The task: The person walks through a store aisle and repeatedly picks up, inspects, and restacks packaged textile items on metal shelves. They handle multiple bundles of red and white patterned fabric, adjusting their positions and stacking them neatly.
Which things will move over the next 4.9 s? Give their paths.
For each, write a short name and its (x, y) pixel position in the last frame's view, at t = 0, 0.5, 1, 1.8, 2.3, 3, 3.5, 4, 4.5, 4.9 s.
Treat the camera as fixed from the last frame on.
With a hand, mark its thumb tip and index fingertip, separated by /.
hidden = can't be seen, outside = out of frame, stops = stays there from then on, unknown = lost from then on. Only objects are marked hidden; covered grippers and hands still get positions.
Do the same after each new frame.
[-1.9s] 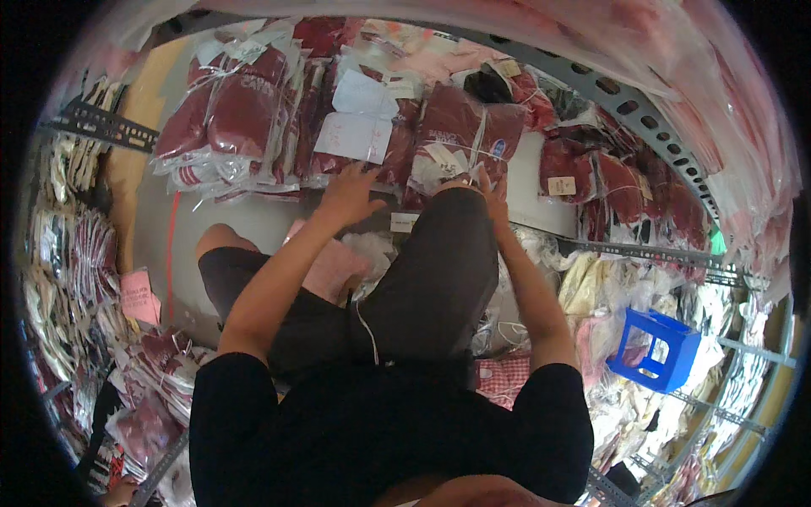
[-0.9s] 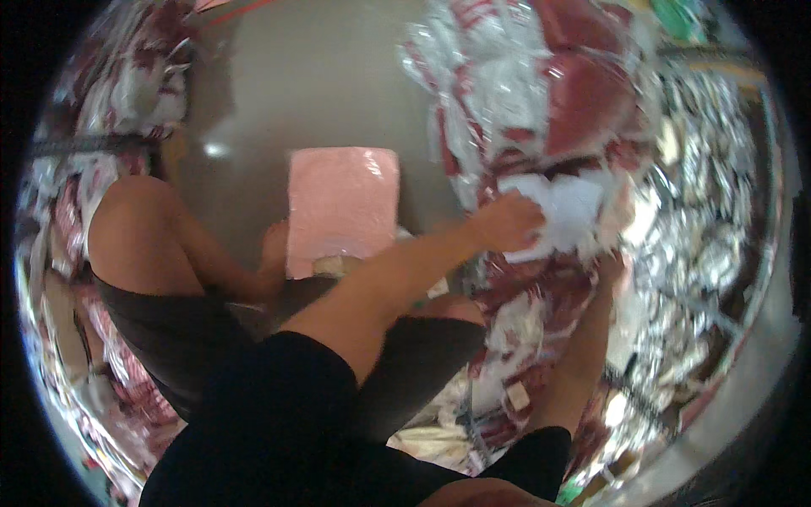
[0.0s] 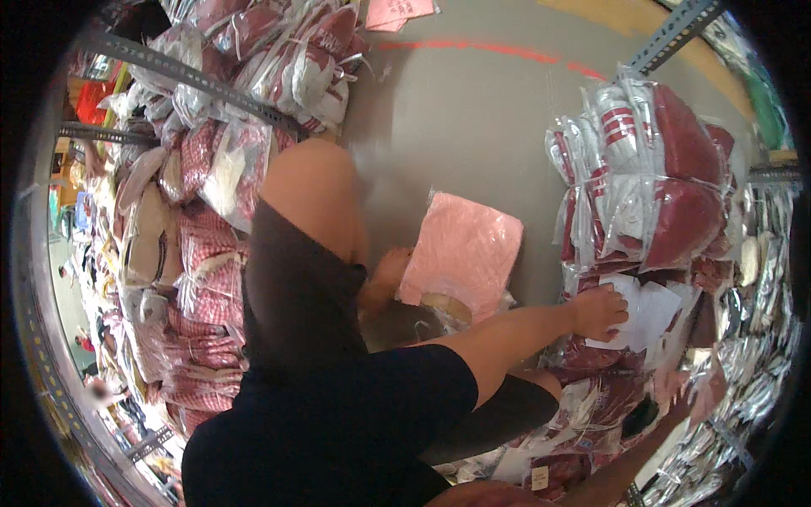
maroon and grey garment bundle with crumpled white paper: (238, 23) (238, 23) (238, 23) (238, 23) (238, 23) (234, 20) (254, 11) (443, 116) (449, 126) (445, 132)
left hand: (614, 335)/(617, 319) (568, 418)/(577, 408) outside unknown
right hand: (677, 384)/(689, 383) (578, 369)/(610, 349) (567, 357)/(612, 345) (577, 352)/(613, 344) (574, 360)/(604, 352) (579, 371)/(607, 366) (573, 371)/(603, 360) (588, 360)/(603, 353) (576, 210)/(586, 188) (477, 174)/(478, 167)

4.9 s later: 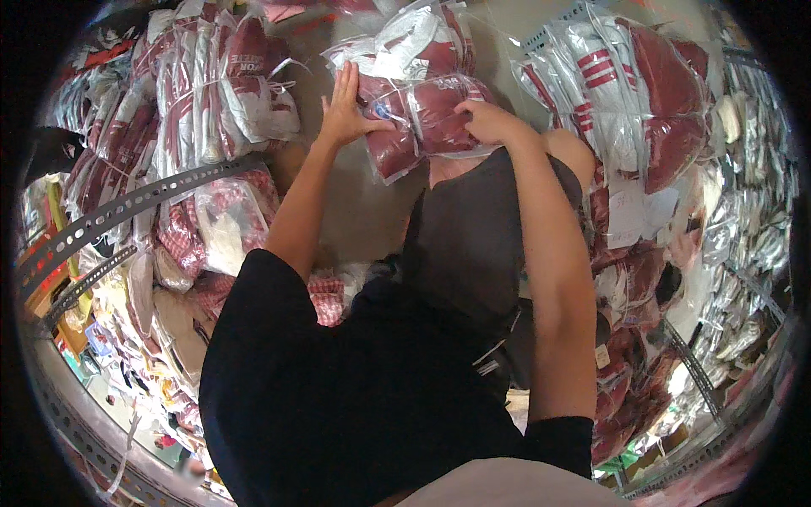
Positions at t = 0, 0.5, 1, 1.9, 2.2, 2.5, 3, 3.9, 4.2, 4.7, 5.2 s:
maroon and grey garment bundle with crumpled white paper: (412, 91) (406, 84) (406, 92) (324, 121) (312, 117) (316, 105) (392, 52) (417, 38) (428, 43) (610, 227) (660, 290)
left hand: (392, 128)/(354, 67) (423, 146)/(365, 109) (347, 100)/(359, 111) (306, 112)/(296, 115) (284, 114)/(282, 115) (266, 123)/(284, 116) (307, 78)/(325, 74) (336, 67)/(351, 65) (322, 43)/(337, 41) (378, 109)/(381, 101) (629, 238)/(620, 227)
right hand: (462, 124)/(459, 114) (464, 78)/(484, 92) (448, 49)/(464, 84) (391, 138)/(390, 121) (333, 152)/(347, 131) (340, 218)/(327, 176) (577, 72)/(533, 22) (569, 115)/(592, 57) (625, 148)/(618, 78) (655, 352)/(640, 274) (623, 480)/(635, 453)

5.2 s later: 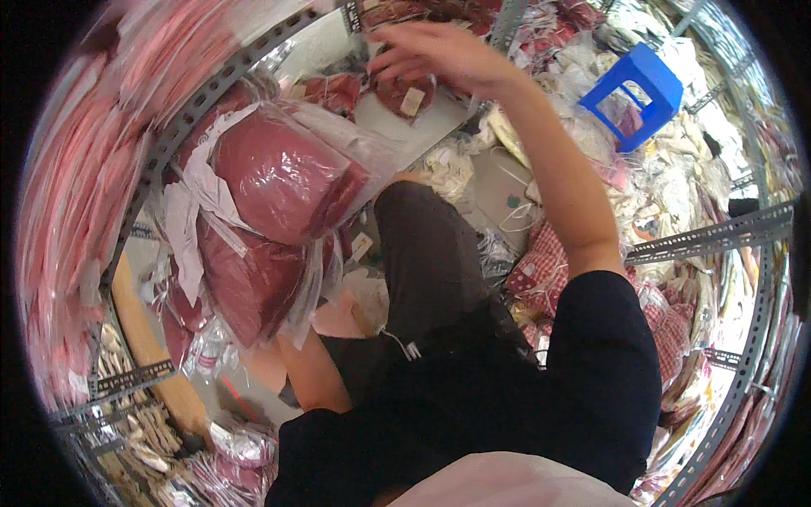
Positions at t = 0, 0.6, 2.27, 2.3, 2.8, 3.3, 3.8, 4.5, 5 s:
maroon and grey garment bundle with crumpled white paper: (260, 209) (272, 206) (435, 99) (424, 107) (404, 109) stops
left hand: (266, 254)/(275, 247) (283, 250)/(293, 247) (399, 139)/(395, 138) (415, 145)/(403, 140) (335, 202)/(310, 190) (344, 244)/(323, 224) (339, 228)/(329, 207) (356, 234)/(345, 223) (340, 226)/(346, 230)
right hand: (390, 30)/(373, 43) (460, 137)/(466, 139) (466, 118)/(459, 123) (473, 121)/(465, 126) (451, 110)/(472, 97) (348, 169)/(342, 142) (360, 162)/(351, 143) (391, 153)/(399, 147) (393, 154)/(403, 151)

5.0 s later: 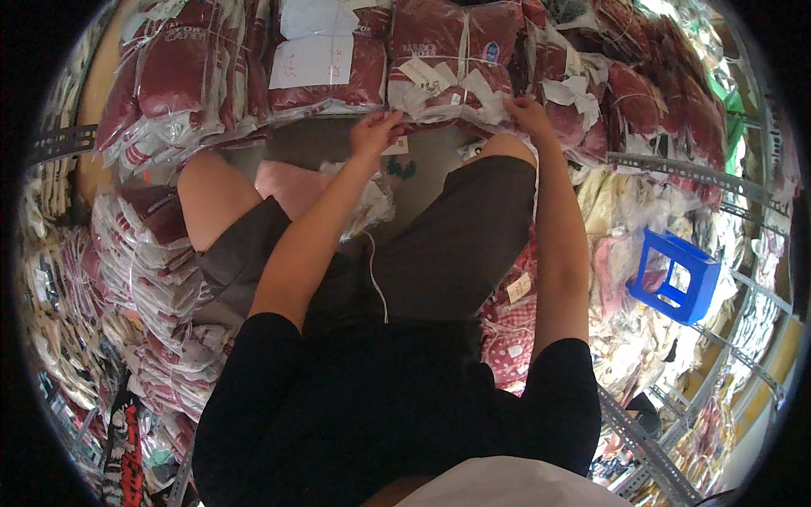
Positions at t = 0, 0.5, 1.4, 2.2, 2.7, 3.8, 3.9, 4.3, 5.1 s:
thick bundle of maroon and grey striped garments: (180, 79) (180, 79) (180, 79) (180, 79) (180, 79) (176, 87) (169, 93) (176, 96) (190, 87)
flat maroon garment bundle with blue sticker and numbered tag: (454, 63) (450, 65) (453, 66) (453, 49) (456, 46) (386, 28) stops
left hand: (397, 111)/(395, 117) (395, 119)/(393, 119) (390, 121)/(384, 121) (413, 94)/(417, 104) (420, 98)/(397, 116) (201, 78)/(129, 87) (202, 92)/(129, 103) (207, 113)/(135, 123) (144, 64)/(138, 49)
right hand: (503, 101)/(509, 106) (501, 103)/(506, 109) (495, 84)/(513, 83) (486, 85)/(512, 69) (484, 87)/(509, 56) (408, 19)/(417, 2) (310, 10)/outside (170, 25)/(169, 5) (171, 57)/outside

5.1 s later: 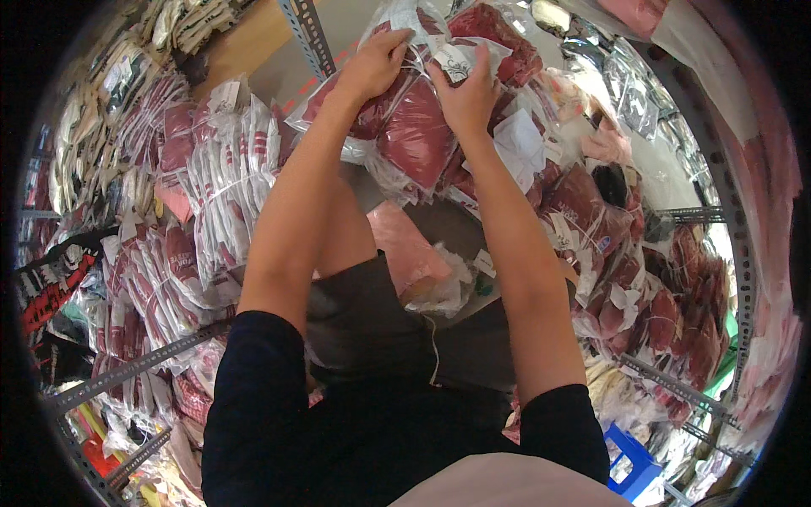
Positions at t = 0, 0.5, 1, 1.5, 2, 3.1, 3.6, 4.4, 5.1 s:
thick bundle of maroon and grey striped garments: (403, 99) (400, 98) (401, 104) (402, 98) (401, 102) (401, 104) (407, 104) (444, 102) (516, 83)
left hand: (405, 49)/(409, 28) (366, 42)/(361, 21) (340, 73)/(340, 78) (338, 91)/(338, 90) (334, 98)/(333, 92) (346, 26)/(357, 33) (306, 76)/(341, 82) (352, 134)/(378, 149) (454, 87)/(418, 91)
right hand: (429, 70)/(484, 44) (418, 104)/(484, 74) (435, 121)/(478, 110) (428, 127)/(478, 110) (437, 43)/(470, 19) (450, 66)/(489, 46) (476, 41)/(506, 24) (438, 78)/(472, 20) (580, 89)/(582, 79)

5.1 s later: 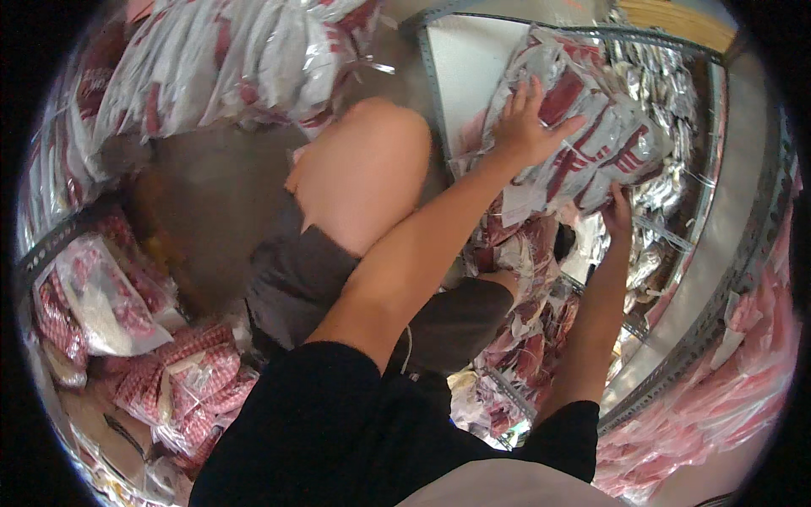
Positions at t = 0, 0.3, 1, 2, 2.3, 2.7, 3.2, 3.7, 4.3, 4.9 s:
thick bundle of maroon and grey striped garments: (577, 133) (574, 126) (548, 125) (555, 124) (563, 137) (559, 136) (555, 132) (554, 134) (563, 141) (557, 131)
left hand: (578, 125)/(528, 79) (495, 61)/(498, 63) (561, 137)/(549, 95) (608, 144)/(587, 100) (619, 164)/(604, 120) (618, 166)/(601, 121) (611, 162)/(600, 119) (601, 155)/(594, 116) (521, 81)/(525, 81) (481, 64)/(491, 75)
right hand: (612, 182)/(614, 172) (602, 176)/(607, 168) (590, 192)/(595, 183) (604, 223)/(602, 207) (602, 242)/(601, 226) (599, 243)/(599, 227) (597, 236)/(597, 220) (593, 224)/(593, 208) (579, 205)/(573, 192) (572, 207)/(574, 194)

